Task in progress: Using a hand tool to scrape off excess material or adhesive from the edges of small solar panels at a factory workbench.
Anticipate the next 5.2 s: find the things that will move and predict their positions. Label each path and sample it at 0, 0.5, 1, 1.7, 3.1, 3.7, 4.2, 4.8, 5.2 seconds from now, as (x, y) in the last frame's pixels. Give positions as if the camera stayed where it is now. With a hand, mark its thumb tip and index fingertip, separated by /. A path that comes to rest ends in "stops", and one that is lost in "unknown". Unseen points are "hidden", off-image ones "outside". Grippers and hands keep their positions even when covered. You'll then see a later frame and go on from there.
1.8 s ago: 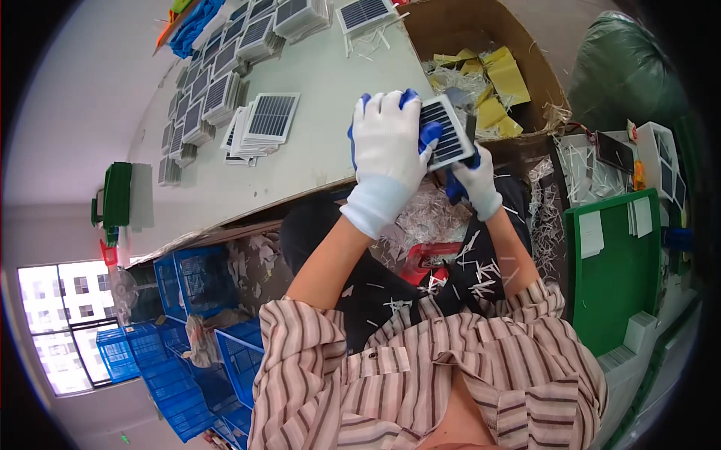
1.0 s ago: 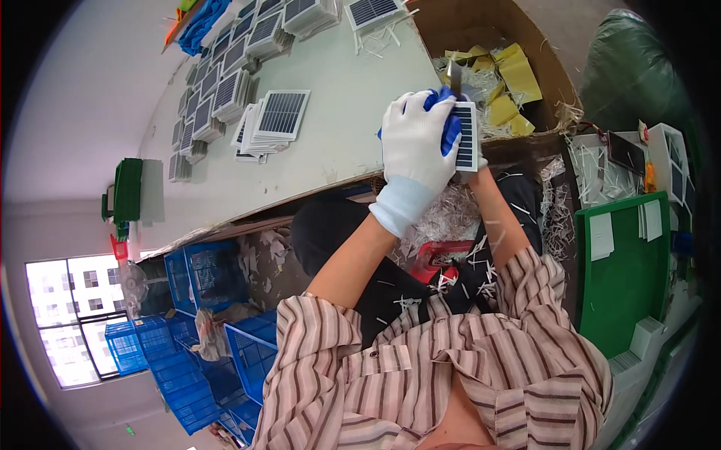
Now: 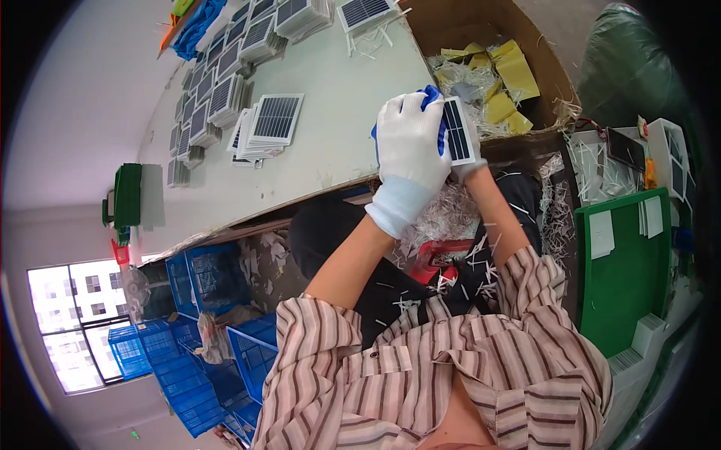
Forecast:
metal scraper blade: (523, 222) (589, 217) (634, 213) (609, 211) (476, 122) (484, 124) (475, 164) (478, 108) (471, 139)
small solar panel: (448, 133) (435, 151) (604, 208) (601, 232) stops
small solar panel: (276, 118) (276, 118) (318, 113) hidden (444, 125) (444, 125) (441, 128) (448, 125) (433, 135)
left hand: (438, 131)/(439, 100) (370, 107)/(347, 84) (303, 117)/(277, 95) (358, 123)/(363, 93) (437, 124)/(428, 92) (434, 122)/(429, 94) (437, 126)/(432, 94) (444, 128)/(439, 96) (427, 131)/(420, 101)
right hand: (429, 117)/(435, 105) (504, 155)/(501, 131) (620, 220)/(623, 218) (609, 232)/(617, 229) (450, 141)/(450, 128) (455, 151)/(456, 144) (453, 184)/(451, 177) (448, 130)/(453, 112) (448, 157)/(446, 143)

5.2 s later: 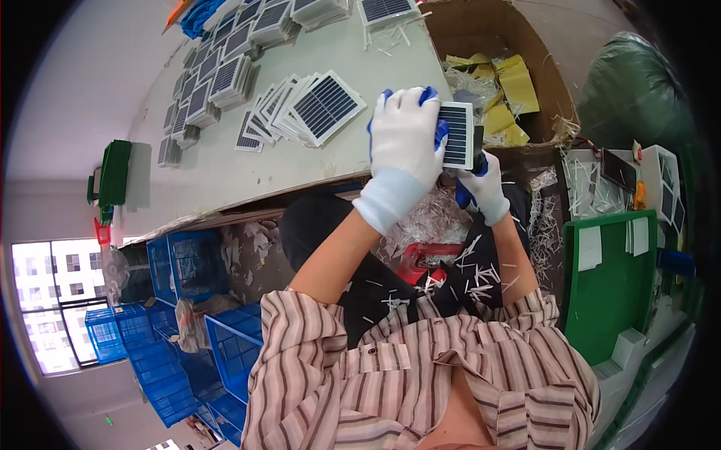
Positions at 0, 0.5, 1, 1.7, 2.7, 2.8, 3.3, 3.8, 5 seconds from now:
metal scraper blade: (478, 144) (483, 168) (481, 135) (485, 124) (622, 230) (610, 237) (496, 148) (488, 167) (484, 153)
small solar panel: (446, 135) (453, 135) (450, 133) (453, 131) (600, 245) (593, 248) stops
small solar panel: (327, 107) (327, 107) (327, 107) (327, 107) (325, 107) (353, 104) (465, 135) stops
left hand: (438, 130)/(436, 100) (450, 128)/(448, 98) (442, 128)/(439, 99) (450, 128)/(447, 101) (311, 99)/(314, 72) (352, 98)/(358, 72) (450, 130)/(453, 103) (451, 129)/(453, 99) (457, 134)/(457, 103)
right hand: (453, 159)/(453, 146) (453, 176)/(463, 159) (457, 149)/(454, 139) (454, 139)/(461, 121) (610, 247)/(615, 248) (603, 255)/(610, 256) (466, 166)/(470, 165) (459, 174)/(474, 151) (477, 127)/(455, 113)

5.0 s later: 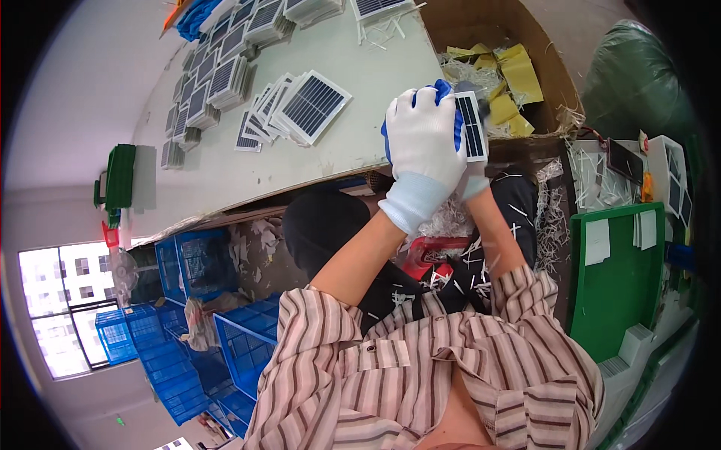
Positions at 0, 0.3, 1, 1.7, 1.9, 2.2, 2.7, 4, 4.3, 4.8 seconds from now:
metal scraper blade: (484, 145) (483, 142) (488, 147) (482, 167) (484, 183) (481, 101) hidden (445, 211) (463, 176) (488, 123)
small solar panel: (457, 127) (450, 142) (454, 130) (455, 138) (453, 132) (458, 130) (522, 152) (596, 241) stops
small solar panel: (312, 106) (312, 106) (312, 106) (312, 106) (312, 106) (312, 106) (312, 106) (452, 124) (456, 124) (456, 128)
left hand: (453, 127)/(452, 96) (443, 125)/(440, 93) (444, 128)/(446, 101) (449, 132)/(456, 106) (450, 129)/(452, 101) (456, 134)/(459, 103) (402, 117)/(374, 68) (449, 118)/(451, 89) (456, 123)/(453, 93) (448, 119)/(451, 94)
right hand: (476, 119)/(452, 106) (460, 138)/(456, 128) (451, 149)/(461, 128) (448, 186)/(450, 175) (445, 203)/(452, 188) (457, 120)/(452, 106) (545, 162)/(546, 142) (440, 210)/(439, 198) (458, 117)/(452, 108) (457, 162)/(459, 153)

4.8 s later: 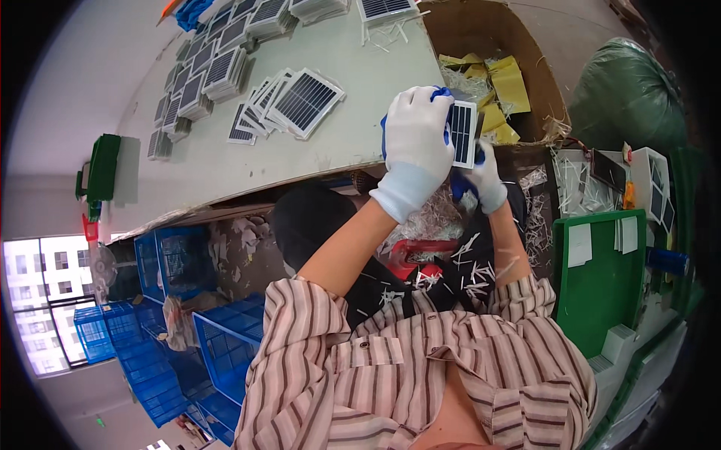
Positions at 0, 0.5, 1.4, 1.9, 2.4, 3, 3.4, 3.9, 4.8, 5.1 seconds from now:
metal scraper blade: (479, 130) (478, 146) (475, 172) (482, 135) (480, 166) (487, 144) (614, 208) (595, 206) (517, 159) (480, 142)
small solar panel: (451, 134) (451, 130) (442, 134) (447, 137) (450, 139) (452, 142) (587, 220) (582, 246) stops
small solar panel: (305, 102) (305, 102) (305, 102) (305, 102) (305, 102) (305, 102) (302, 107) (432, 117) (461, 136) (456, 135)
left hand: (444, 125)/(449, 101) (454, 128)/(451, 102) (443, 127)/(446, 99) (440, 132)/(444, 107) (441, 130)/(452, 109) (441, 122)/(439, 90) (289, 105)/(290, 76) (425, 132)/(431, 102) (458, 131)/(462, 103) (439, 126)/(441, 95)
right hand: (447, 167)/(449, 158) (478, 126)/(455, 109) (455, 167)/(462, 148) (454, 158)/(454, 151) (451, 169)/(464, 151) (495, 155)/(484, 132) (596, 221)/(599, 227) (579, 213)/(583, 209) (456, 121)/(455, 115) (449, 154)/(451, 144)

